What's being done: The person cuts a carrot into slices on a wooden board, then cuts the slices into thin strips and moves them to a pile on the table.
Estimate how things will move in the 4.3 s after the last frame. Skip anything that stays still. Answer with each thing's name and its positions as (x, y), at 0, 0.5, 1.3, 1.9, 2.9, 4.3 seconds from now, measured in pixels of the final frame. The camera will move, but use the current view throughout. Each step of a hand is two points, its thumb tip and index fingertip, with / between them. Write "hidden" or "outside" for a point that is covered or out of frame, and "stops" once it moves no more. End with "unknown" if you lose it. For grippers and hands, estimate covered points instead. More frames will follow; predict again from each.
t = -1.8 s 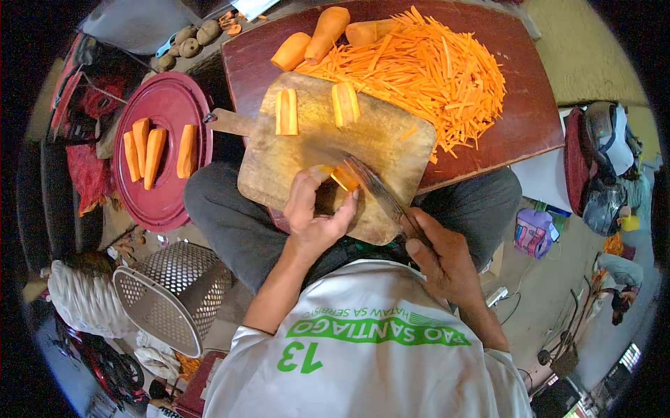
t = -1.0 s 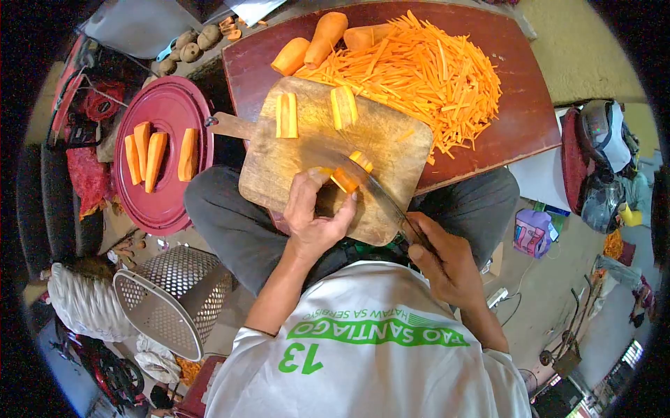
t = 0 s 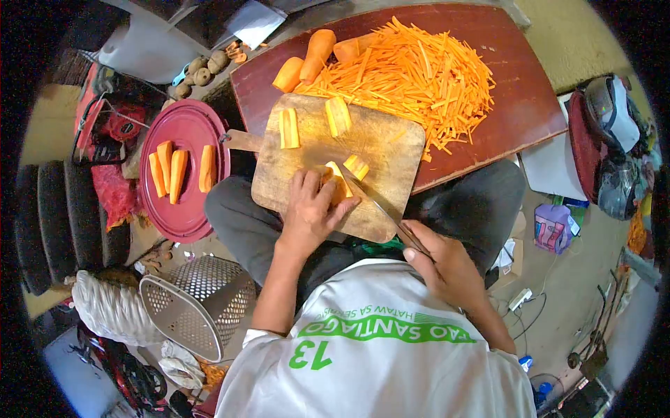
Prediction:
kitchen knife with striped blade: (377, 205) (380, 192) (350, 181) (343, 178) (338, 187) (348, 200)
right hand: (407, 255)/(404, 223) (405, 236)/(403, 207) (368, 225)/(371, 197) (363, 215)/(360, 185) (355, 217)/(351, 187) (370, 239)/(367, 216)

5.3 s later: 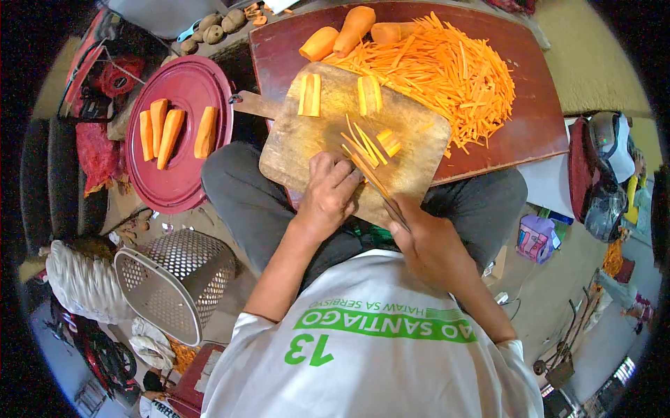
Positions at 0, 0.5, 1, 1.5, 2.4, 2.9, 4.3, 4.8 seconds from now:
kitchen knife with striped blade: (375, 184) (376, 183) (375, 182) (370, 175) (369, 181) (373, 151) (441, 175) (434, 170)
stack of long carrot slices: (362, 157) (361, 155) (361, 154) (361, 152) (359, 152) (362, 157) (393, 125) (393, 125)
left hand: (354, 190)/(362, 171) (351, 192)/(360, 171) (352, 192)/(359, 172) (353, 194)/(360, 171) (353, 196)/(359, 176) (349, 181)/(350, 173) (391, 159)/(397, 129) (395, 155)/(396, 129)
right hand: (395, 227)/(393, 201) (396, 224)/(396, 199) (394, 225)/(392, 199) (392, 217)/(392, 193) (389, 218)/(387, 190) (394, 193)/(392, 164) (458, 211)/(449, 189) (448, 208)/(442, 185)

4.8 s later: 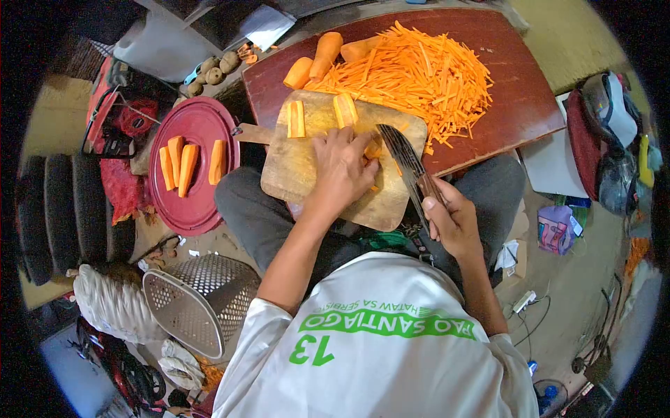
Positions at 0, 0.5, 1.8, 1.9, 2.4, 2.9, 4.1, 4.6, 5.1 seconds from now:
kitchen knife with striped blade: (408, 165) (372, 198) (380, 172) (376, 174) (368, 168) (358, 165) (351, 176) (349, 177) (336, 169)
stack of short carrot slices: (372, 150) (311, 174) (350, 168) (350, 168) (347, 162) (341, 163) (340, 170) stops
left hand: (372, 159)/(369, 136) (310, 178)/(304, 164) (350, 179)/(343, 163) (351, 183)/(344, 169) (353, 181)/(349, 171) (343, 181)/(340, 172) (336, 190)/(338, 166) (334, 191)/(334, 168) (332, 193)/(332, 165)
right hand: (426, 199)/(420, 179) (396, 229)/(391, 209) (393, 206)/(393, 183) (387, 207)/(387, 183) (377, 199)/(375, 178) (367, 194)/(367, 168) (364, 205)/(363, 179) (363, 206)/(363, 185) (354, 196)/(352, 176)

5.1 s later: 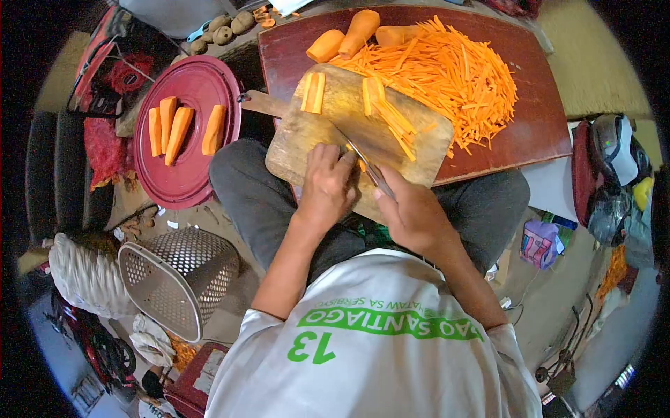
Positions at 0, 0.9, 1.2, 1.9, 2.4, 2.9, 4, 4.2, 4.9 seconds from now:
kitchen knife with striped blade: (362, 159) (359, 161) (358, 170) (416, 140) (411, 171) (387, 189) (464, 88) (420, 124) (409, 178)
wide stack of carrot slices: (373, 95) (373, 95) (373, 95) (373, 95) (373, 95) (371, 100) (369, 118) (371, 130) (387, 165)
left hand: (347, 182)/(353, 153) (344, 175)/(349, 161) (335, 169)/(336, 157) (340, 168)/(338, 158) (359, 123)/(361, 109) (364, 98)/(378, 82) (360, 112)/(374, 97) (365, 129)/(370, 110) (378, 175)/(383, 153)
right hand: (378, 192)/(377, 169) (374, 189)/(371, 169) (376, 201)/(374, 177) (440, 172)/(434, 151) (432, 209)/(428, 185) (409, 230)/(406, 201) (478, 125)/(480, 108) (440, 162)/(438, 140) (422, 225)/(424, 200)

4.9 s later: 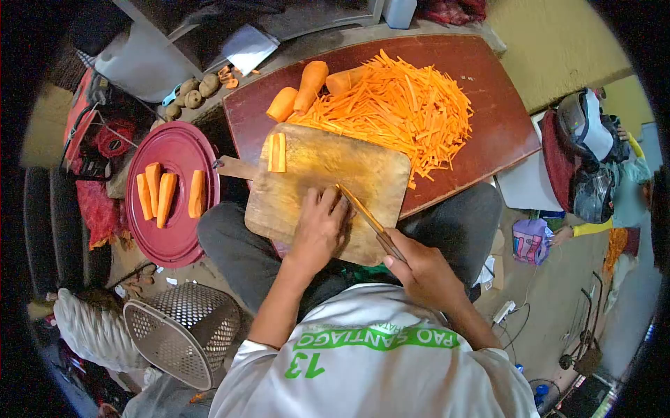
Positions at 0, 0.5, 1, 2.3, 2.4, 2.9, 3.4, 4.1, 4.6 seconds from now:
kitchen knife with striped blade: (368, 219) (360, 210) (360, 217) (355, 218) (356, 221) (349, 215) (343, 210) (338, 199) (331, 196)
wide stack of carrot slices: (351, 209) (348, 203) (348, 207) (343, 202) (343, 202) (342, 200) (343, 199) (341, 206) (350, 193)
left hand: (343, 221)/(344, 200) (341, 223)/(346, 202) (337, 222)/(344, 199) (335, 221)/(338, 204) (334, 220)/(336, 204) (334, 221)/(334, 207) (332, 229)/(334, 208) (331, 229)/(333, 212) (329, 223)/(333, 211)
right hand: (387, 260)/(386, 237) (375, 247)/(372, 223) (373, 250)/(372, 233) (372, 250)/(371, 235) (369, 252)/(368, 236) (363, 246)/(360, 226) (359, 238)/(355, 224) (362, 228)/(359, 211) (356, 221)/(352, 203)

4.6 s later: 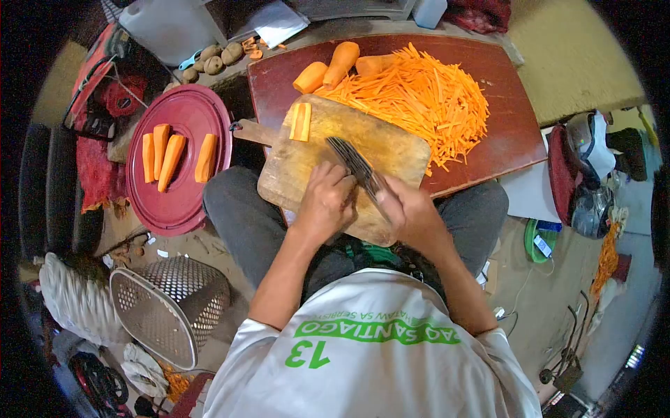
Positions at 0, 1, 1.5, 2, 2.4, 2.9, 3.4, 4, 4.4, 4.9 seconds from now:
kitchen knife with striped blade: (357, 167) (400, 157) (411, 142) (393, 145) (384, 147) (383, 149) (392, 163) (378, 189) (365, 177) (363, 175)
wide stack of carrot slices: (374, 168) (402, 139) hidden hidden hidden hidden hidden hidden hidden hidden
narrow stack of carrot slices: (300, 121) (300, 121) (300, 121) (305, 119) (309, 117) (338, 171) (354, 182) (359, 172) stops
left hand: (347, 197)/(353, 185) (386, 157)/(384, 127) (416, 126)/(409, 97) (347, 115)/(340, 89) (315, 123)/(309, 102) (337, 164)/(334, 149) (349, 200)/(358, 177) (361, 194)/(364, 181) stops
right hand: (380, 195)/(376, 177) (424, 187)/(418, 163) (427, 163)/(417, 142) (417, 178)/(413, 153) (412, 180)/(408, 159) (409, 181)/(407, 159) (415, 195)/(415, 170) (397, 233)/(395, 196) (380, 216)/(379, 184) (379, 212)/(378, 182)

